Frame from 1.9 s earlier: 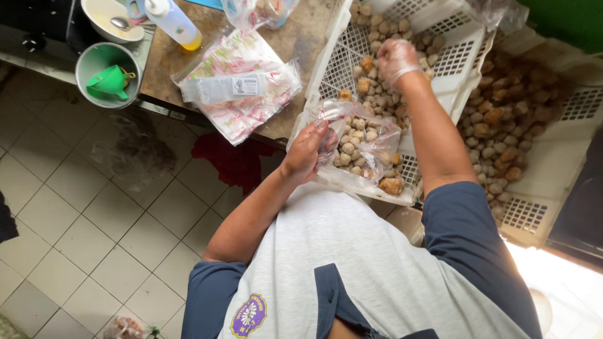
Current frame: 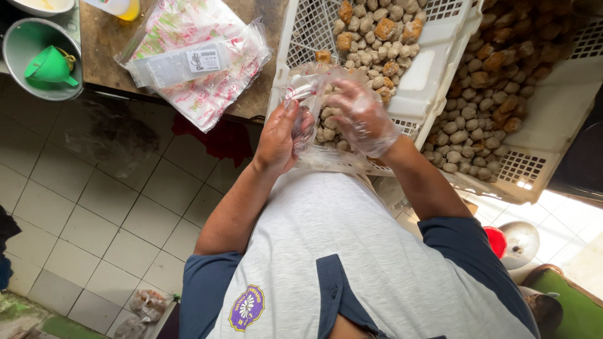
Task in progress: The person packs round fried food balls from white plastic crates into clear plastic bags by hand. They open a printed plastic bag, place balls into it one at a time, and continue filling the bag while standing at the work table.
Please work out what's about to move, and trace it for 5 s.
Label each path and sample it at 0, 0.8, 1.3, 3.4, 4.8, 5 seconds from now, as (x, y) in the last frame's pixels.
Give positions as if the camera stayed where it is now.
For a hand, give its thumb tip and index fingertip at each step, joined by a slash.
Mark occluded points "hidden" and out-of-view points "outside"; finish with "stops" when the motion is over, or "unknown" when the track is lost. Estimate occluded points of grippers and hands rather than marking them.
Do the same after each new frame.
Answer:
clear plastic bag: (325, 118) (341, 109) (342, 101) (102, 167) (146, 126) (146, 126)
white plastic crate of food balls: (377, 52) (377, 52) (377, 52) (320, 51) (319, 86) (322, 86)
left hand: (293, 103)/(309, 99) (292, 97)/(309, 96) (293, 87)/(311, 78) (25, 196)/(46, 191) (129, 147)/(138, 147) (186, 168)/(191, 168)
right hand: (345, 109)/(345, 102) (373, 50)/(372, 45) (377, 142)/(387, 116) (289, 139)/(288, 127) (304, 146)/(316, 126) (303, 150)/(314, 127)

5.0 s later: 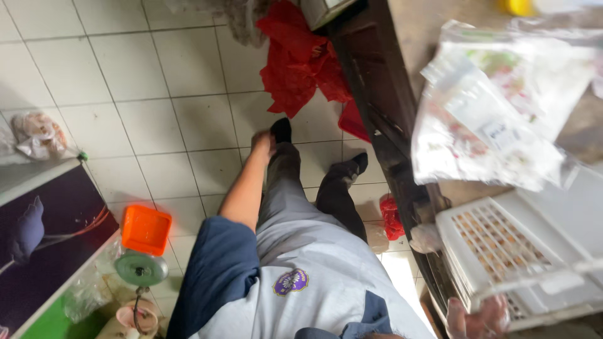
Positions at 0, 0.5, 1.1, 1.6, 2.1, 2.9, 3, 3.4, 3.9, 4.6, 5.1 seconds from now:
white plastic crate of food balls: (528, 264) (579, 273) (597, 307) outside outside stops
left hand: (271, 122)/(274, 126) (423, 230)/(432, 212) (531, 255)/(540, 233) (534, 253)/(540, 225) (528, 251)/(533, 221) (535, 253)/(540, 225) (537, 252)/(541, 224) (536, 252)/(538, 222) (536, 278)/(584, 264) (536, 287)/(575, 277) (535, 290)/(570, 278)
right hand: (457, 286)/(477, 272) (514, 269)/(527, 264) (546, 226)/(564, 210) (500, 232)/(524, 228) (523, 243)/(543, 232) outside outside (508, 234)/(533, 226) (504, 240)/(511, 235) (559, 240)/(568, 232) (580, 214)/(566, 214)

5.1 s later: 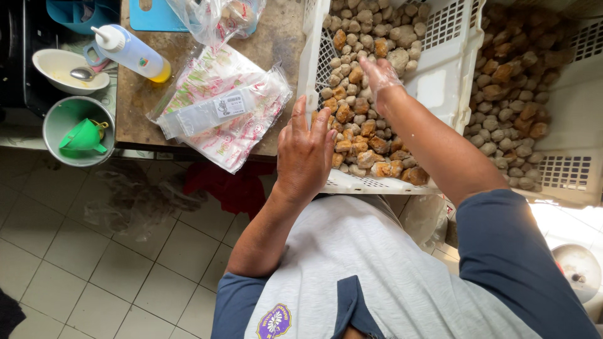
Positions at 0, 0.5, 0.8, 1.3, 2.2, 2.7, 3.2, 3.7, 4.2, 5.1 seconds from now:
white plastic bag with red smiley print: hidden hidden hidden hidden (232, 119) (228, 120) (237, 118) (236, 119) (226, 102) (299, 144)
golden fried food ball: (339, 40) (339, 40) (338, 36) (336, 31) (378, 49) stops
left hand: (333, 133)/(325, 107) (323, 129)/(319, 110) (323, 126)/(318, 111) outside/(360, 315) (257, 134)/(255, 120) (249, 122)/(243, 122) (243, 123)/(243, 116) (243, 121)/(247, 112) (226, 93)/(228, 88) (306, 180)/(295, 158)
right hand: (366, 56)/(385, 59) (345, 40)/(344, 29) (324, 38)/(329, 12) (324, 54)/(326, 40) (398, 148)/(402, 135) (404, 147)/(409, 136) (403, 147)/(408, 137) (406, 146)/(410, 135) (406, 146)/(410, 137) (340, 163)/(345, 129)

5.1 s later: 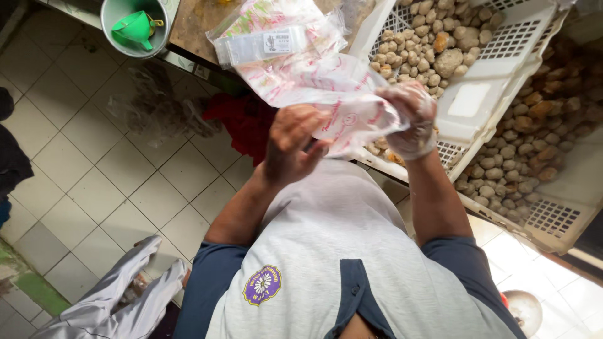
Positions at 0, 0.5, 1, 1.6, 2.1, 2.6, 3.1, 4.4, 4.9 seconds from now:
white plastic bag with red smiley print: (334, 102) (415, 112) (396, 134) (377, 172) (366, 142) (368, 148) (345, 130) (240, 171) (272, 175)
white plastic bag with red smiley print: (339, 104) (425, 112) (400, 135) (383, 174) (374, 144) (372, 149) (361, 162) hidden hidden
left hand: (330, 134)/(328, 111) (314, 116)/(320, 107) (339, 132)/(349, 130) (330, 162)/(326, 164) (313, 138)/(310, 145) (305, 145)/(291, 141) (370, 158)/(363, 169) (235, 205)/(228, 202) (273, 210)/(268, 195)
right hand: (362, 132)/(380, 103) (517, 97)/(525, 82) (489, 147)/(485, 138) (466, 185)/(454, 189) (458, 157)/(446, 157) (427, 158)/(431, 164) (395, 160)/(397, 157) unknown

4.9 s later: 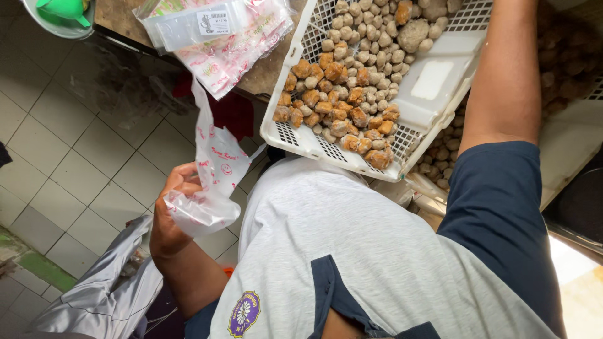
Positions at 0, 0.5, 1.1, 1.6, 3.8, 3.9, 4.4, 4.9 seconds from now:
white plastic bag with red smiley print: (212, 174) (246, 171) (288, 154) (330, 132) (201, 142) (196, 142) (193, 136) (191, 140)
left hand: (214, 211)/(207, 197) (244, 194)/(250, 175) (295, 162)/(303, 144) (269, 128)/(264, 111) (214, 174)/(205, 153) (211, 174)/(202, 153) (208, 167)/(203, 146) (205, 169)/(200, 146)

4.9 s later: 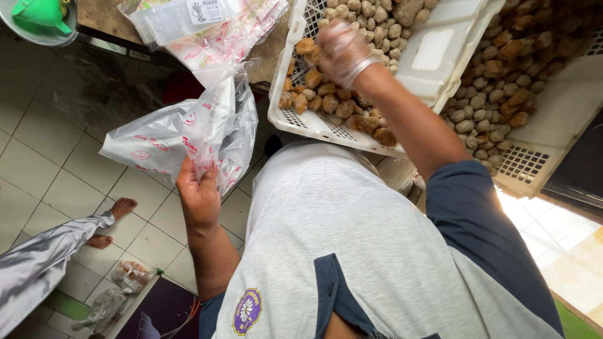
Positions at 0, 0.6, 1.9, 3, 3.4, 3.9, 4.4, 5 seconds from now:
white plastic bag with red smiley print: (193, 134) (204, 120) (204, 128) (198, 126) (162, 115) (198, 122) (211, 142) (223, 169)
left hand: (211, 163)/(203, 139) (220, 152)/(216, 131) (214, 158)/(212, 142) (204, 154)/(205, 140) (181, 146)/(171, 124) (221, 148)/(224, 130) (234, 162)/(236, 145) (248, 184)/(248, 172)
right hand: (331, 44)/(327, 46) (368, 64)/(361, 45) (379, 22)/(402, 9) (364, 65)/(369, 39) (398, 90)/(401, 78) (395, 106)/(403, 101) (369, 105)/(365, 85) (358, 55)/(346, 30)

